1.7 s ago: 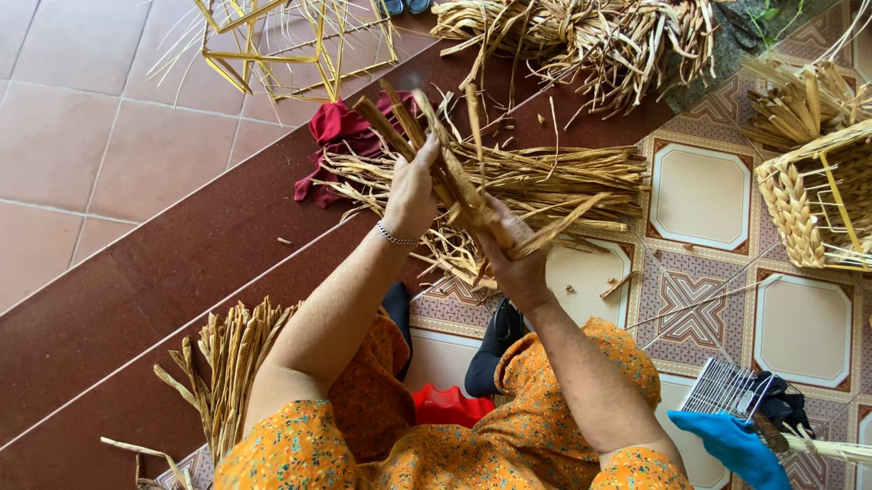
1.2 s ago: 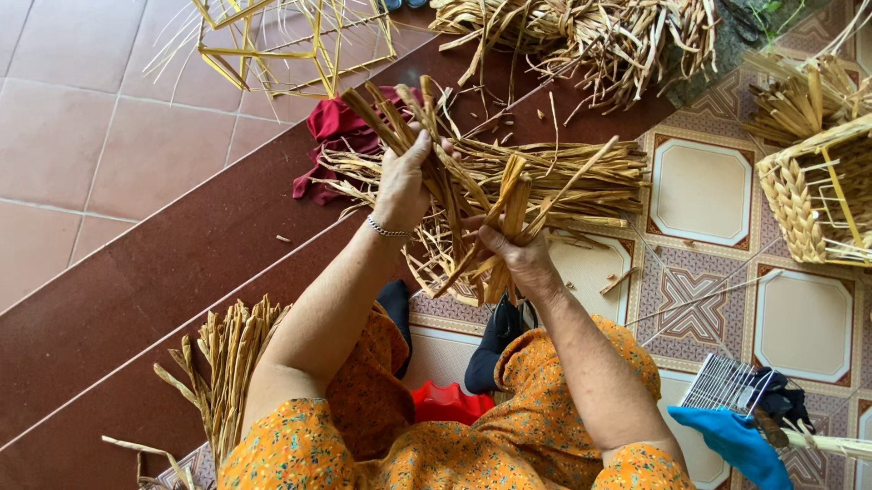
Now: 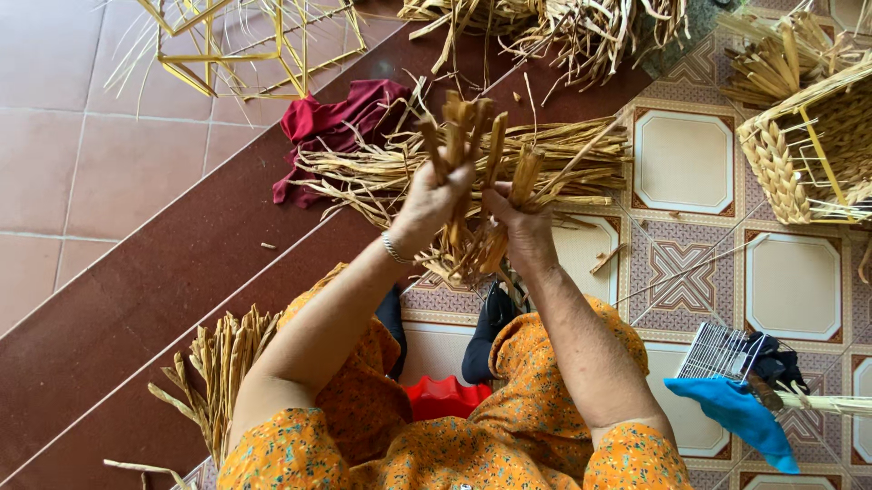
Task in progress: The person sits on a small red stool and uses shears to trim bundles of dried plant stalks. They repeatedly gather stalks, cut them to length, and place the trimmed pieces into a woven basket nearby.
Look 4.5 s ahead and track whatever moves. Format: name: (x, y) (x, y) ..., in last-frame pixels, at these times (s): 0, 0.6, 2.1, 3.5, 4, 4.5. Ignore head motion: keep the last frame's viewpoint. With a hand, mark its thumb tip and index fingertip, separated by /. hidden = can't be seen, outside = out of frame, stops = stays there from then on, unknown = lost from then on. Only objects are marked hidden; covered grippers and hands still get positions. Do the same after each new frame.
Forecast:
bundle of dried stalks: (470, 191) (480, 202) (457, 198) (439, 123) (357, 69) (399, 181)
large black shears: (504, 291) (504, 291) (504, 291) (504, 291) (518, 242) (504, 242)
left hand: (468, 169)/(478, 169) (493, 192)/(504, 185) (480, 198)/(486, 190) (429, 56)/(430, 42) (389, 54)/(381, 40) (420, 175)/(416, 168)
right hand: (490, 199)/(489, 193) (518, 185)/(495, 176) (477, 239)/(490, 213) (447, 231)/(456, 206) (514, 272)/(525, 259) (503, 280)/(520, 264)

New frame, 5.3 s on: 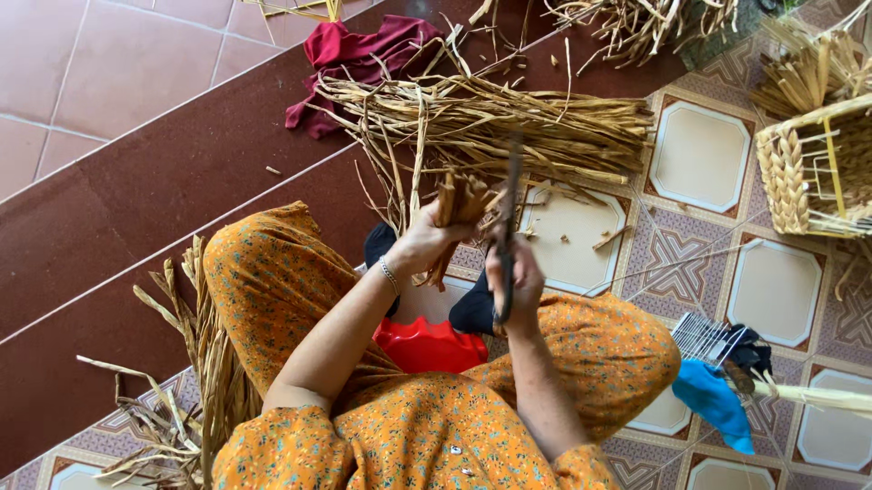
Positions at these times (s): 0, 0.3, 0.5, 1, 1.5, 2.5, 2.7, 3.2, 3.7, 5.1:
bundle of dried stalks: (456, 215) (474, 227) (464, 224) (445, 208) (443, 203) (458, 214) (476, 218) (487, 229) (461, 209) (455, 204)
large black shears: (508, 231) (531, 199) (542, 198) (526, 215) (496, 244) (522, 229) (534, 215) (568, 209) (532, 227) (503, 243)
left hand: (473, 229)/(480, 210) (488, 249)/(494, 236) (483, 237)/(490, 220) (465, 207)/(463, 202) (463, 197)/(456, 186) (477, 222)/(479, 208) (496, 235)/(496, 219) (501, 255)/(496, 215) (477, 216)/(476, 213) (474, 210)/(473, 209)
right hand: (487, 260)/(495, 230) (503, 224)/(526, 197) (508, 221)/(530, 196) (513, 241)/(506, 214) (489, 263)/(487, 234) (491, 254)/(506, 230) (478, 241)/(512, 213) (523, 238)/(539, 208) (523, 247)/(514, 224) (497, 257)/(491, 244)

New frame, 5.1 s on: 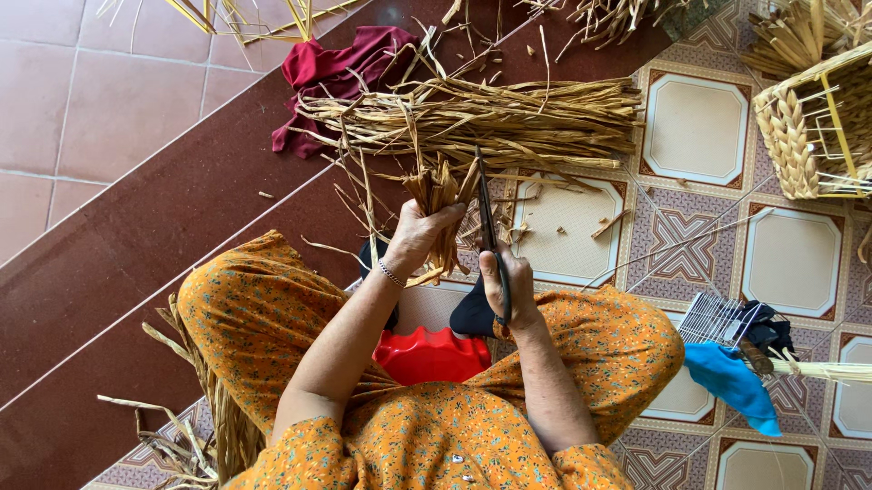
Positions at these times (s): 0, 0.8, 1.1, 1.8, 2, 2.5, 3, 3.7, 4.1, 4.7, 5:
bundle of dried stalks: (440, 204) (451, 209) (460, 215) (470, 219) (489, 227) (461, 219) (436, 194) (433, 195) (437, 197) (477, 222) (478, 226)
large black shears: (490, 238) (513, 224) (524, 216) (534, 217) (538, 211) (555, 209) (488, 233) (484, 235) (508, 232) (531, 218) (534, 213)
left hand: (460, 208)/(459, 207) (470, 215)/(472, 217) (483, 220)/(489, 215) (488, 226)/(492, 222) (496, 251)/(504, 230) (484, 226)/(485, 224) (454, 189)/(459, 196) (450, 187)/(456, 201) (456, 197)/(462, 202) (484, 260)/(508, 232) (476, 262)/(499, 238)
right hand: (486, 254)/(481, 240) (498, 246)/(493, 228) (480, 241)/(504, 219) (491, 234)/(515, 216) (494, 231)/(520, 210) (511, 230)/(531, 212) (482, 257)/(480, 232) (479, 258)/(475, 233) (496, 251)/(486, 233) (483, 240)/(512, 212) (490, 242)/(511, 216)

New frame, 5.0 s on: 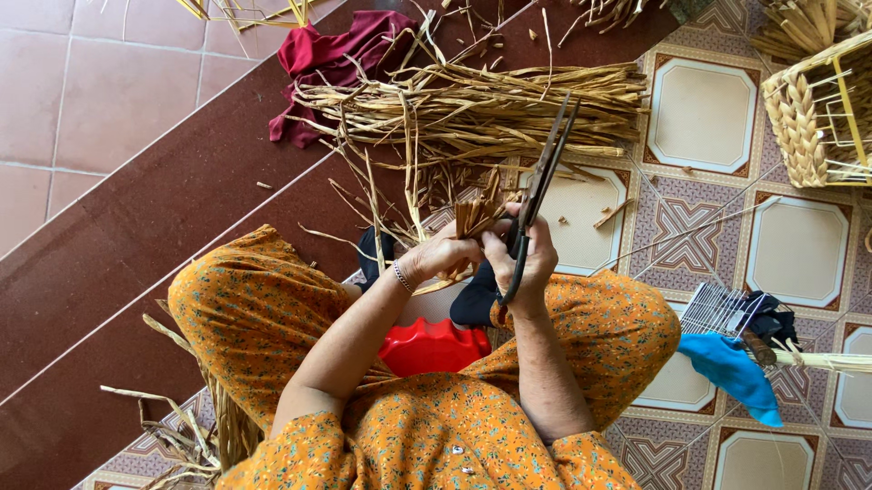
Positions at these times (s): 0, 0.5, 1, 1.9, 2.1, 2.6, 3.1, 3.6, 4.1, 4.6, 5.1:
bundle of dried stalks: (477, 218) (462, 210) (436, 190) (455, 197) (465, 205) (471, 213) (440, 193) (433, 186) (439, 184) (446, 163) (479, 187)
large black shears: (534, 204) (557, 203) (486, 226) (522, 215) (537, 211) (562, 200) (497, 221) (487, 225) (501, 219) (499, 238) (505, 254)
left hand: (475, 254)/(499, 230) (475, 219)/(479, 208) (448, 188)/(448, 195) (468, 205)/(477, 201) (482, 210)/(474, 187) (492, 241)/(490, 209) (462, 200)/(462, 193) (457, 192)/(454, 186) (461, 186)/(463, 183) (471, 176)/(466, 165) (508, 206)/(497, 183)
right hand: (489, 234)/(510, 208) (512, 221)/(530, 203) (486, 248)/(479, 220) (492, 245)/(504, 216) (486, 237)/(517, 209) (510, 223)/(532, 204) (499, 245)/(491, 217) (486, 251)/(477, 224) (495, 222)/(488, 224) (493, 253)/(504, 230) (457, 172)/(454, 123)

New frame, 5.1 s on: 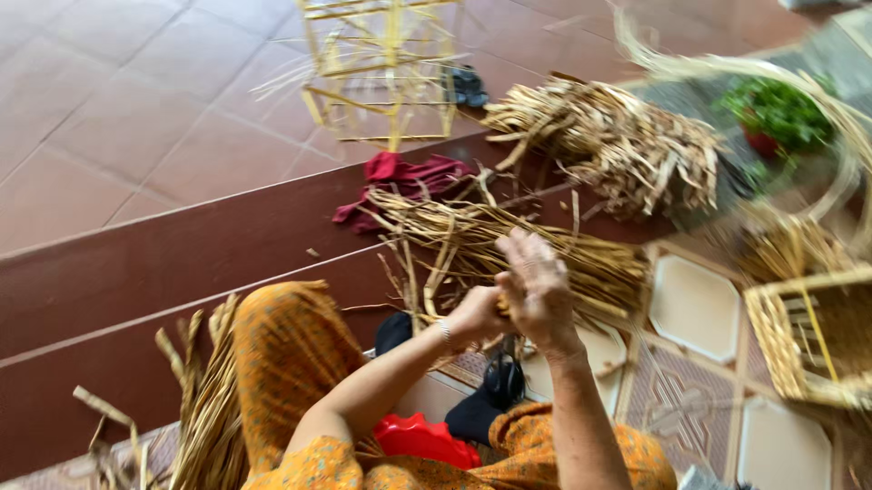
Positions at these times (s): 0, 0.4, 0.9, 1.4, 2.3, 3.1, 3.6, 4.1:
bundle of dried stalks: (501, 302) (501, 311) (546, 242) (492, 168) (490, 297) (487, 286) (504, 281) (481, 238)
large black shears: (504, 374) (504, 374) (504, 374) (504, 374) (504, 374) (504, 374) (504, 374) (498, 342)
left hand: (523, 325)/(517, 304) (521, 329)/(517, 311) (568, 255)/(570, 235) (455, 69)/(457, 70) (367, 232)/(339, 215) (477, 303)/(491, 290) (505, 288)/(511, 267) (473, 233)/(471, 251)
right hand: (502, 281)/(507, 246) (489, 292)/(492, 272) (490, 331)/(530, 243) (531, 279)/(533, 281) (527, 291)/(520, 293) (539, 273)/(531, 274) (509, 263)/(509, 249) (481, 355)/(500, 352)

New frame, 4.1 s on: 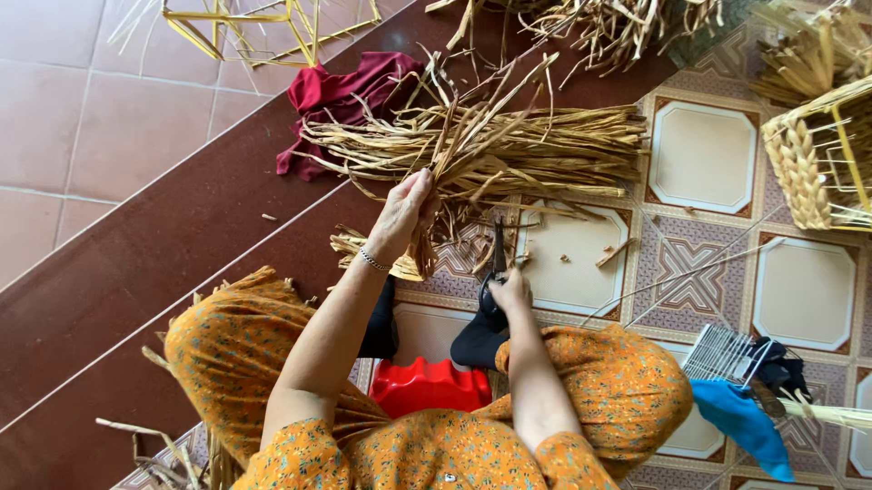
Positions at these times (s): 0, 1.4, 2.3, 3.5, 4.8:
bundle of dried stalks: (439, 177) (401, 155) (406, 159) (406, 167) (414, 174)
large black shears: (499, 269) (514, 231) (533, 222) (524, 227) (532, 226)
left hand: (427, 174)/(432, 195) (400, 167)/(407, 170) (391, 187)/(406, 179) (389, 189)/(402, 188) (410, 197)/(417, 179)
right hand: (487, 282)/(507, 273) (513, 262)/(506, 210) (540, 247)/(517, 219) (531, 260)/(514, 213) (534, 257)/(526, 205)

